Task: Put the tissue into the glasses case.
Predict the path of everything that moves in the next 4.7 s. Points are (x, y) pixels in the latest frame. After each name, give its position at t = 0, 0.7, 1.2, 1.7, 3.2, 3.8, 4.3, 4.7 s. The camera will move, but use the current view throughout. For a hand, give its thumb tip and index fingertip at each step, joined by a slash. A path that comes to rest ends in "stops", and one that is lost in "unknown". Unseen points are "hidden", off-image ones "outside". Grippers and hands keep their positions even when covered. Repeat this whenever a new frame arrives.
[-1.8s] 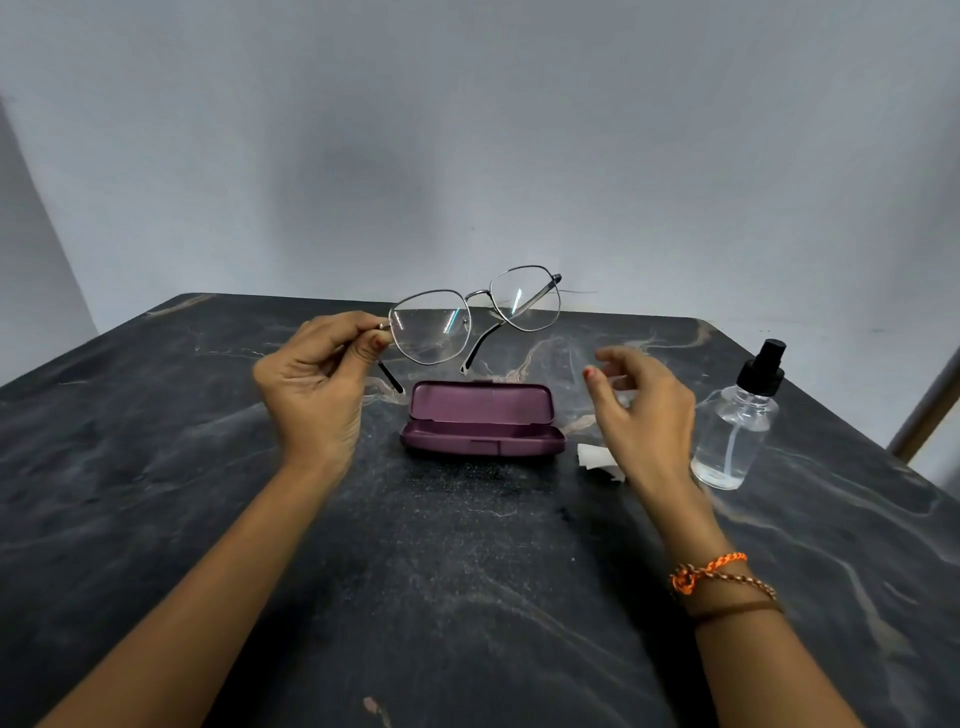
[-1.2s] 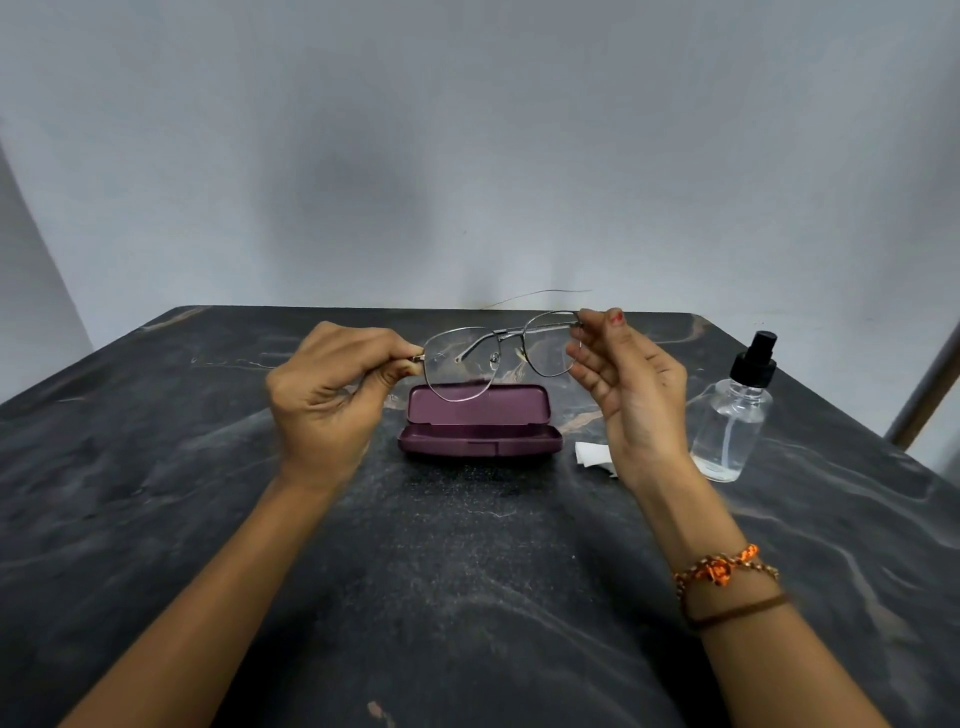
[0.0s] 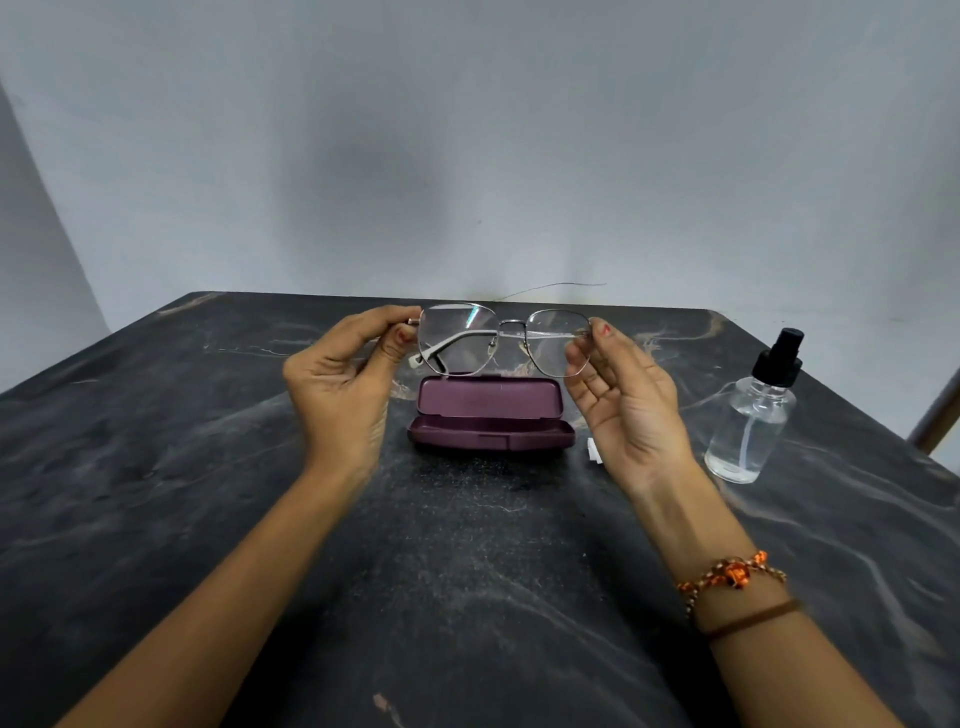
metal-framed glasses: (510, 335) (470, 337) (482, 344) (486, 360) (291, 459) stops
left hand: (414, 322)/(405, 290) (398, 333)/(389, 312) (396, 322)/(403, 315) (407, 341)/(401, 329) (233, 445)/(239, 425) (247, 429)/(245, 422) (221, 367)/(220, 373) (254, 382)/(269, 373)
right hand: (587, 328)/(589, 326) (549, 346)/(554, 343) (557, 347)/(561, 347) (559, 359)/(563, 360) (371, 445)/(364, 431) (361, 443)/(366, 425) (352, 434)/(369, 394) (378, 433)/(379, 389)

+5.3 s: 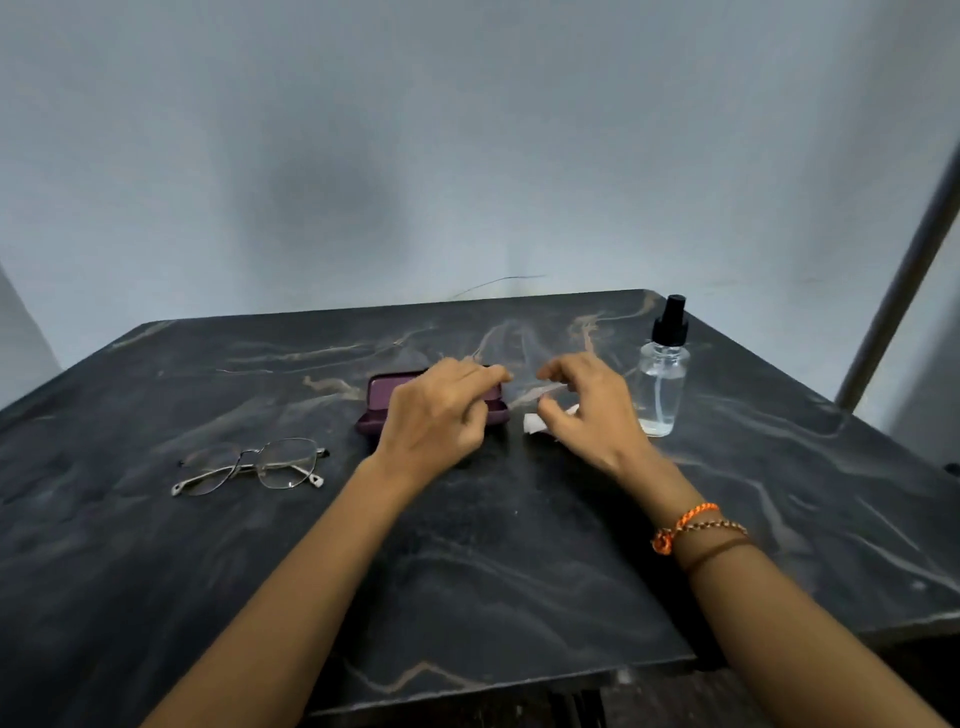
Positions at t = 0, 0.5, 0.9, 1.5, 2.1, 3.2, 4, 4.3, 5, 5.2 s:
white tissue: (540, 423) (553, 404) (508, 328) (468, 357) (455, 364) (437, 407) (439, 417) (444, 411) (438, 422) (436, 423)
left hand: (467, 399)/(502, 378) (424, 396)/(470, 364) (437, 356)/(433, 342) (413, 323)/(443, 358) (434, 352)/(428, 353) (374, 406)/(388, 388) (374, 416)/(390, 398) (376, 409)/(390, 392) (369, 424)/(388, 401) (366, 422)/(390, 401)
right hand: (540, 397)/(539, 376) (549, 393)/(551, 399) (521, 283)/(513, 302) (478, 327)/(473, 330) (491, 322)/(485, 331) (488, 386)/(483, 378) (484, 399)/(482, 394) (498, 390)/(486, 392) (494, 409)/(482, 392) (480, 404)/(479, 391)

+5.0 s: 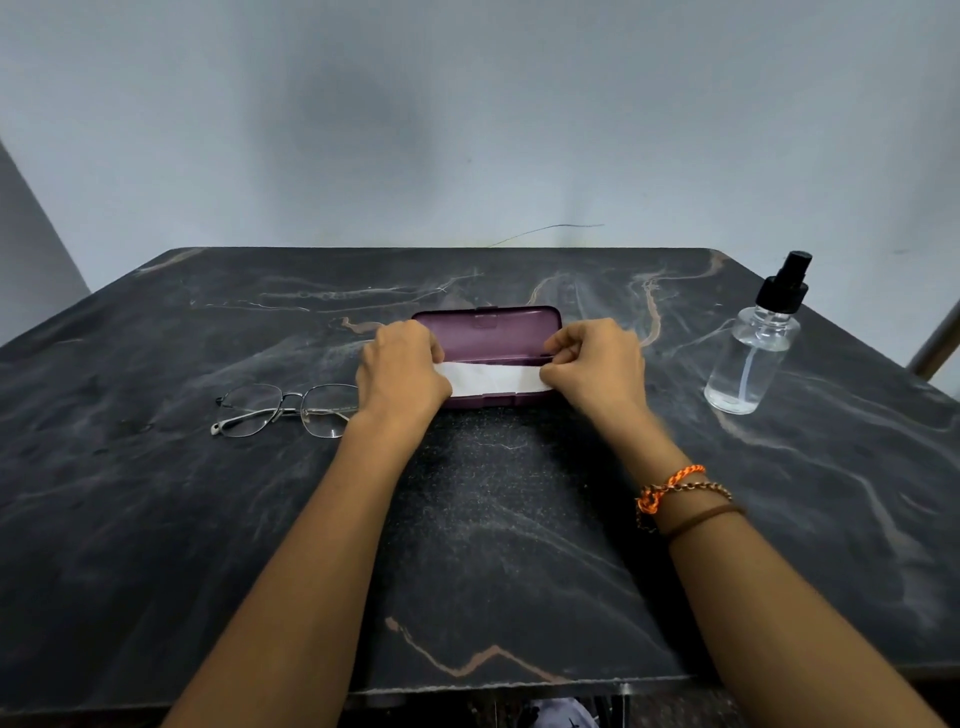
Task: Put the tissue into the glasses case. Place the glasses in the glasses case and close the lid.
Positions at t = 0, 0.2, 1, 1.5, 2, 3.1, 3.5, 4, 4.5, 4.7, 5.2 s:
metal-framed glasses: (291, 408) (291, 408) (291, 408) (291, 408) (291, 408) (291, 408) (291, 408) (294, 410) (343, 348) (464, 312) (494, 350)
left hand: (418, 376)/(439, 352) (416, 374)/(441, 353) (471, 366)/(471, 370) (473, 355)/(472, 353) (472, 341)/(476, 332) (385, 280)/(394, 264) (238, 348)/(243, 353) (229, 372)/(227, 406) (282, 330)/(285, 346) (397, 307)/(398, 324) (442, 341)/(439, 357)
right hand: (555, 370)/(541, 350) (540, 364)/(538, 349) (536, 366)/(519, 374) (532, 362)/(526, 368) (528, 343)/(524, 349) (541, 326)/(522, 293) (406, 398)/(415, 401) (380, 403)/(397, 413) (430, 332)/(427, 325) (535, 293)/(527, 298) (554, 333)/(549, 344)

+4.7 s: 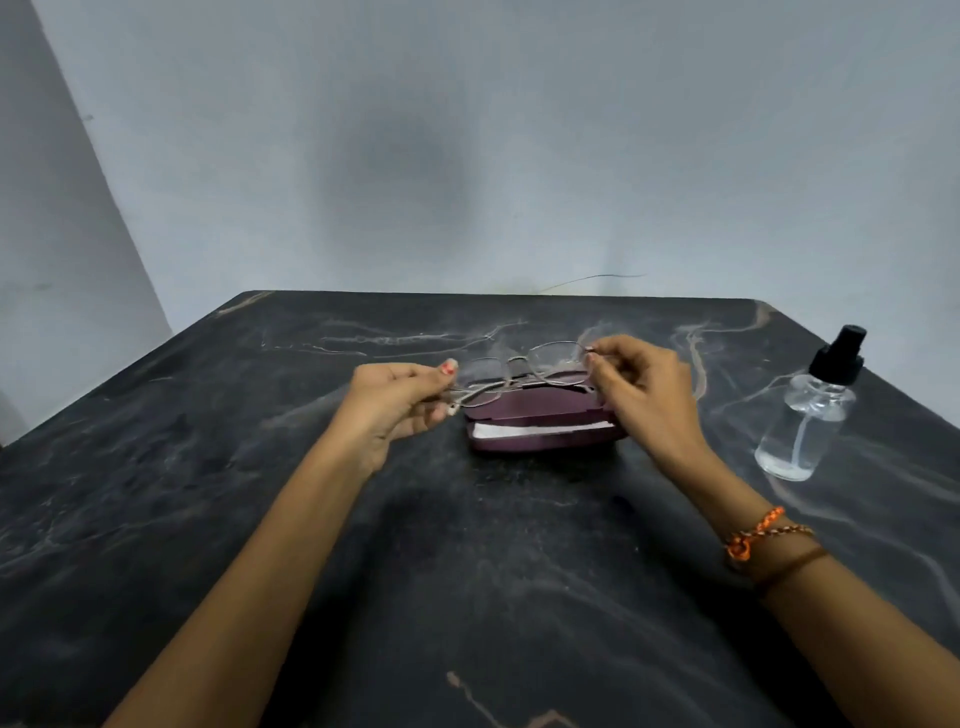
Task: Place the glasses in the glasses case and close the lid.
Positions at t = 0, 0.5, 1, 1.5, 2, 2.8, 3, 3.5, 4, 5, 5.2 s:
metal-framed glasses: (519, 372) (544, 405) (543, 425) (547, 428) (546, 428) (546, 431) (546, 431) (546, 431) (546, 431) hidden hidden
left hand: (457, 365)/(457, 380) (495, 394)/(492, 410) (494, 415)/(494, 407) (510, 456)/(501, 415) (512, 455)/(504, 411) (508, 458)/(499, 407) (508, 462)/(491, 386) (506, 456)/(469, 364) (516, 463)/(482, 379) (522, 454)/(519, 392) (509, 455)/(522, 398)
right hand: (586, 354)/(578, 359) (601, 390)/(596, 399) (606, 421)/(606, 431) (613, 430)/(605, 426) (612, 427)/(608, 429) (614, 400)/(611, 385) (616, 386)/(617, 352) (608, 412)/(604, 364) (608, 450)/(604, 359) (597, 454)/(582, 399) (592, 450)/(575, 398)

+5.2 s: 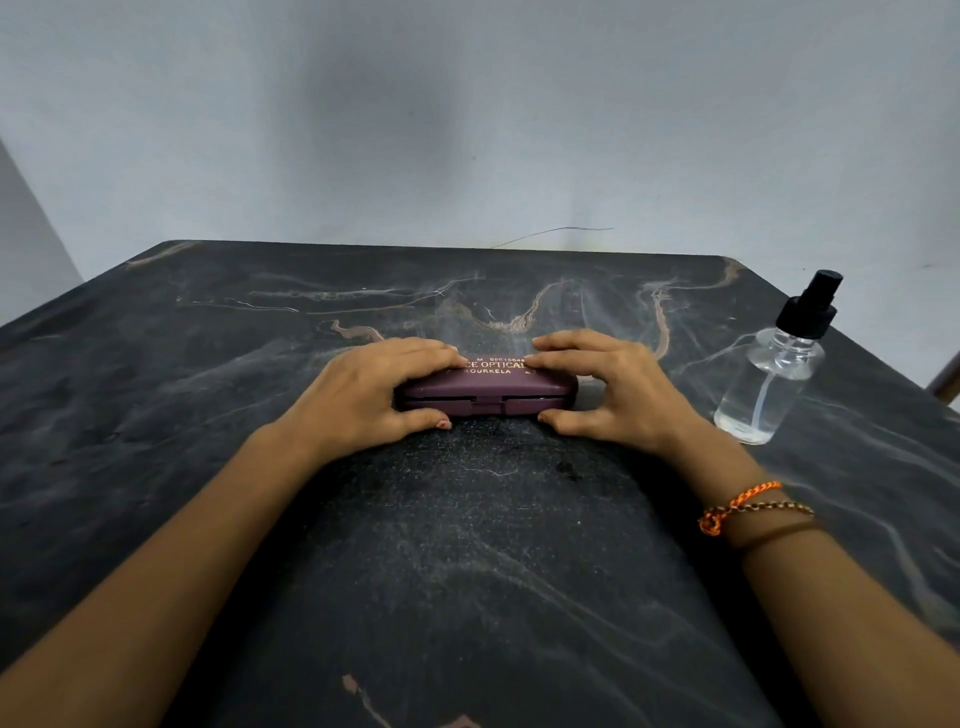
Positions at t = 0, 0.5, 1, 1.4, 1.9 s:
left hand: (447, 420)/(462, 357) (435, 410)/(451, 354) (433, 407)/(449, 356) (435, 408)/(451, 361) (447, 384)/(453, 354)
right hand: (539, 414)/(523, 356) (533, 412)/(520, 356) (536, 413)/(524, 361) (532, 412)/(524, 365) (522, 379)/(531, 350)

